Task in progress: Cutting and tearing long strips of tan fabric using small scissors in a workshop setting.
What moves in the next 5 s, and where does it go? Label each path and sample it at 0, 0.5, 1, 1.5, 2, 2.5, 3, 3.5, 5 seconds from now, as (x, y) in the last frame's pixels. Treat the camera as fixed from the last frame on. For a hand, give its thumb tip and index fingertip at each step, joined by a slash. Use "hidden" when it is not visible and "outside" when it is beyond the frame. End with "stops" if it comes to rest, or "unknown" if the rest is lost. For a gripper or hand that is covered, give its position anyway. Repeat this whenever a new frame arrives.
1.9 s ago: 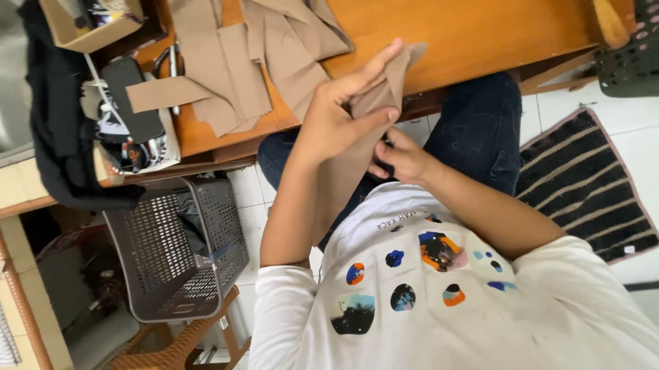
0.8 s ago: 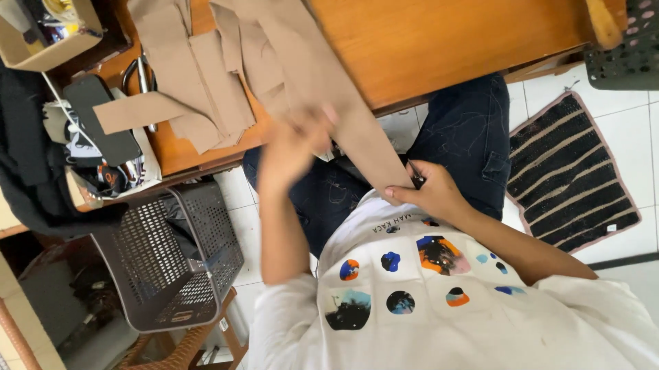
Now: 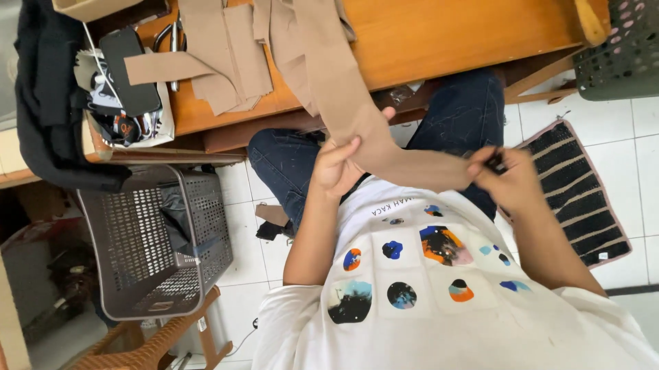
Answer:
long tan fabric strip: (348, 105) (340, 115) (348, 126) (334, 132) (340, 138) (362, 130) (369, 118) (382, 113) (374, 121)
small black thread snips: (494, 162) (544, 131) (415, 180) (421, 169) (446, 169) (488, 172) (471, 186) (499, 186) (482, 164)
left hand: (362, 132)/(367, 105) (340, 141)/(361, 114) (338, 151)/(360, 137) (317, 123)/(339, 112) (274, 152)/(341, 105) (390, 165)/(406, 133) (391, 170)/(416, 135) (394, 176)/(428, 143) (396, 198)/(403, 191)
right hand: (467, 166)/(475, 165) (515, 137)/(513, 138) (398, 205)/(390, 175) (397, 185)/(404, 177) (416, 182)/(421, 169) (448, 184)/(457, 170) (439, 198)/(439, 184) (462, 190)/(461, 188) (438, 169)/(439, 166)

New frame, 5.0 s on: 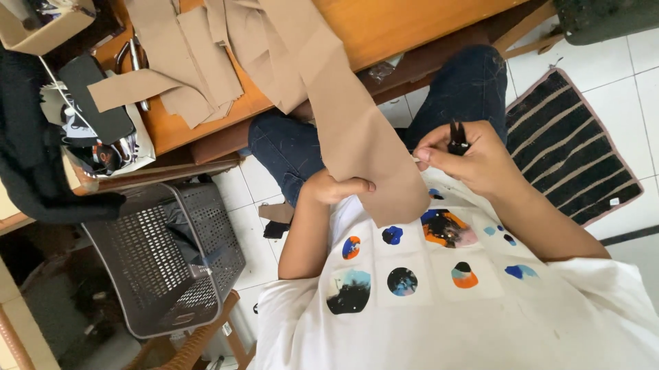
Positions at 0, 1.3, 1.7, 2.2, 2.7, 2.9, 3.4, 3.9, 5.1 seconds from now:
long tan fabric strip: (342, 113) (337, 93) (334, 103) (337, 106) (340, 111) (344, 116) (347, 115) (354, 113) (353, 101)
small black thread snips: (457, 141) (449, 151) (462, 131) (462, 132) (438, 153) (437, 153) (432, 148) (436, 140) (520, 63)
left hand: (380, 187)/(385, 179) (363, 157)/(387, 131) (361, 161)/(380, 112) (360, 164)/(372, 135) (358, 168)/(371, 138) (361, 173)/(373, 142) (362, 177)/(375, 147) (364, 182)/(379, 151) (360, 194)/(378, 173)
right hand: (414, 153)/(414, 149) (413, 166)/(413, 160) (429, 143)/(429, 140) (429, 139)/(430, 133) (404, 171)/(402, 164) (405, 173)/(403, 168) (393, 162)/(390, 154) (401, 145)/(397, 137) (492, 54)/(493, 61)

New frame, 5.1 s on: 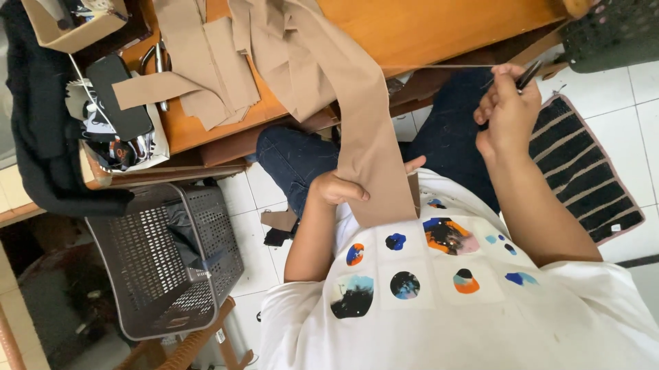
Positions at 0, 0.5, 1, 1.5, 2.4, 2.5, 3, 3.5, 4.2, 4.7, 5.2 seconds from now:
long tan fabric strip: (364, 108) (397, 95) (366, 173) (341, 150) (319, 144) (319, 144) (330, 155) (328, 158) (326, 153) (383, 122) (409, 103)
small black thread snips: (525, 79) (555, 83) (538, 98) (581, 96) (494, 84) hidden hidden hidden (398, 163) (459, 141) (490, 70)
left hand: (365, 198)/(384, 179) (349, 215)/(385, 180) (327, 241)/(355, 258) (287, 218)/(280, 216) (367, 151)/(377, 145) (366, 150)/(380, 150) (374, 160)/(381, 154) (370, 165)/(375, 159) (363, 153)/(370, 146) (364, 181)/(350, 145) (345, 190)/(345, 186)
right hand: (498, 69)/(500, 76) (542, 70)/(544, 69) (527, 93)/(530, 89) (587, 66)/(576, 74) (511, 55)/(487, 43) (452, 103)/(445, 111) (393, 165)/(388, 172) (380, 170)/(398, 185) (369, 193)/(396, 167) (419, 111)/(443, 147) (456, 63)/(477, 85)

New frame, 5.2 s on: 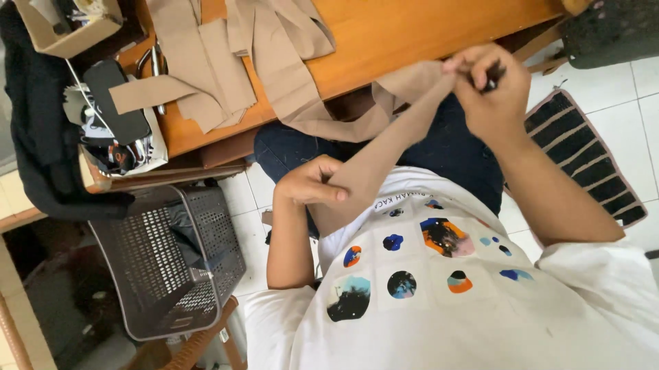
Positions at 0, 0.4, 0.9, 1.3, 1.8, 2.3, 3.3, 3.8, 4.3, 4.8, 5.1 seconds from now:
long tan fabric strip: (412, 108) (395, 37) (370, 60) (377, 71) (387, 85) (385, 100) (384, 88) (387, 88) (389, 87) (388, 86) (381, 95)
small black thread snips: (494, 74) (461, 91) (431, 107) (444, 104) (462, 123) (482, 130) (442, 168) (444, 167) (446, 166) (453, 159) (458, 142)
left hand: (348, 195)/(348, 191) (370, 147)/(379, 128) (377, 124)/(381, 111) (390, 144)/(393, 120) (386, 133)/(393, 115) (381, 141)/(386, 117) (383, 142)/(388, 116) (389, 147)/(392, 119) (396, 145)/(401, 118) (386, 137)/(395, 111) (361, 114)/(401, 98)

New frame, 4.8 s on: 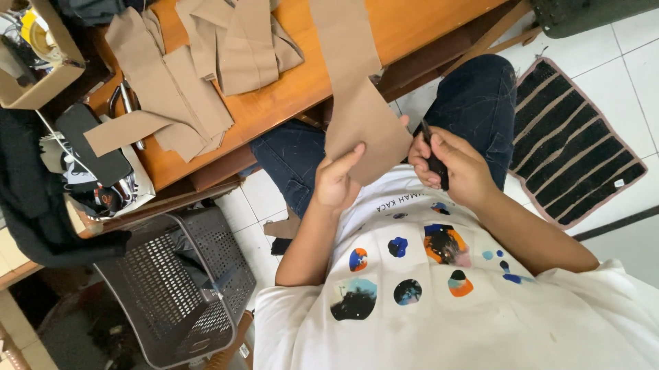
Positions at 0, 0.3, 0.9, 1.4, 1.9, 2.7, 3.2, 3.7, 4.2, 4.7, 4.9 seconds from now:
long tan fabric strip: (356, 92) (349, 105) (364, 104) (365, 106) (367, 108) (365, 114) (371, 116) (372, 117) (373, 117) (373, 117) (367, 118)
small black thread snips: (435, 156) (437, 139) (455, 141) (467, 126) (485, 119) (435, 170) (439, 171) (440, 172) (440, 168) (441, 161) (443, 161)
left hand: (363, 145)/(368, 117) (332, 127)/(371, 105) (393, 164)/(385, 123) (388, 167)/(385, 137) (398, 175)/(395, 140) (388, 168)/(383, 140) (395, 174)/(393, 148) (400, 174)/(401, 147) (400, 175)/(400, 150) (391, 173)/(391, 149) (387, 167)/(383, 142)
right hand: (435, 135)/(426, 155) (421, 156)/(433, 148) (408, 158)/(448, 163) (418, 135)/(457, 148) (439, 119)/(476, 137) (441, 158)/(417, 162) (437, 149)/(413, 147) (438, 150)/(422, 154) (435, 145)/(421, 156) (447, 141)/(424, 158) (447, 146)/(418, 157)

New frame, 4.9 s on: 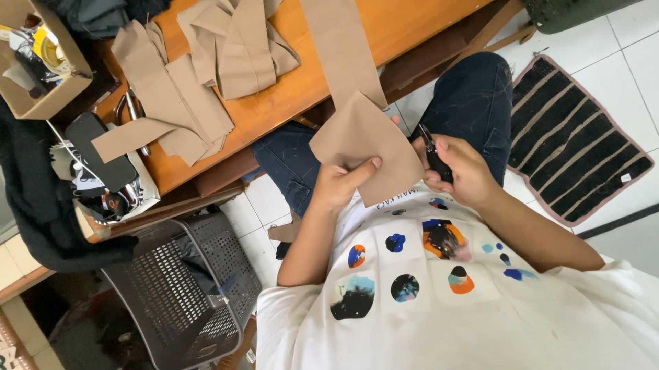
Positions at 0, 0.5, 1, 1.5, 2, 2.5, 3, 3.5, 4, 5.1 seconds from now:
long tan fabric strip: (358, 115) (351, 115) (365, 112) (358, 113) (360, 110) (358, 118) (360, 136) (347, 132) (345, 137) (343, 142)
small black thread snips: (436, 155) (442, 146) (447, 142) (449, 138) (461, 130) (431, 151) (442, 179) (413, 193) stops
left hand: (380, 163)/(375, 138) (363, 173)/(365, 139) (407, 167)/(404, 140) (384, 154)/(390, 164) (352, 168)/(359, 146) (375, 165)/(371, 137) (395, 161)/(384, 146) (384, 156)/(382, 140) (385, 157)/(393, 155) (392, 161)/(388, 147)
right hand: (438, 141)/(411, 153) (414, 158)/(416, 154) (421, 152)/(423, 151) (430, 145)/(421, 147) (437, 135)/(426, 138) (404, 163)/(405, 158) (451, 160)/(417, 177) (413, 172)/(401, 200) (412, 167)/(404, 199) (415, 166)/(410, 198)

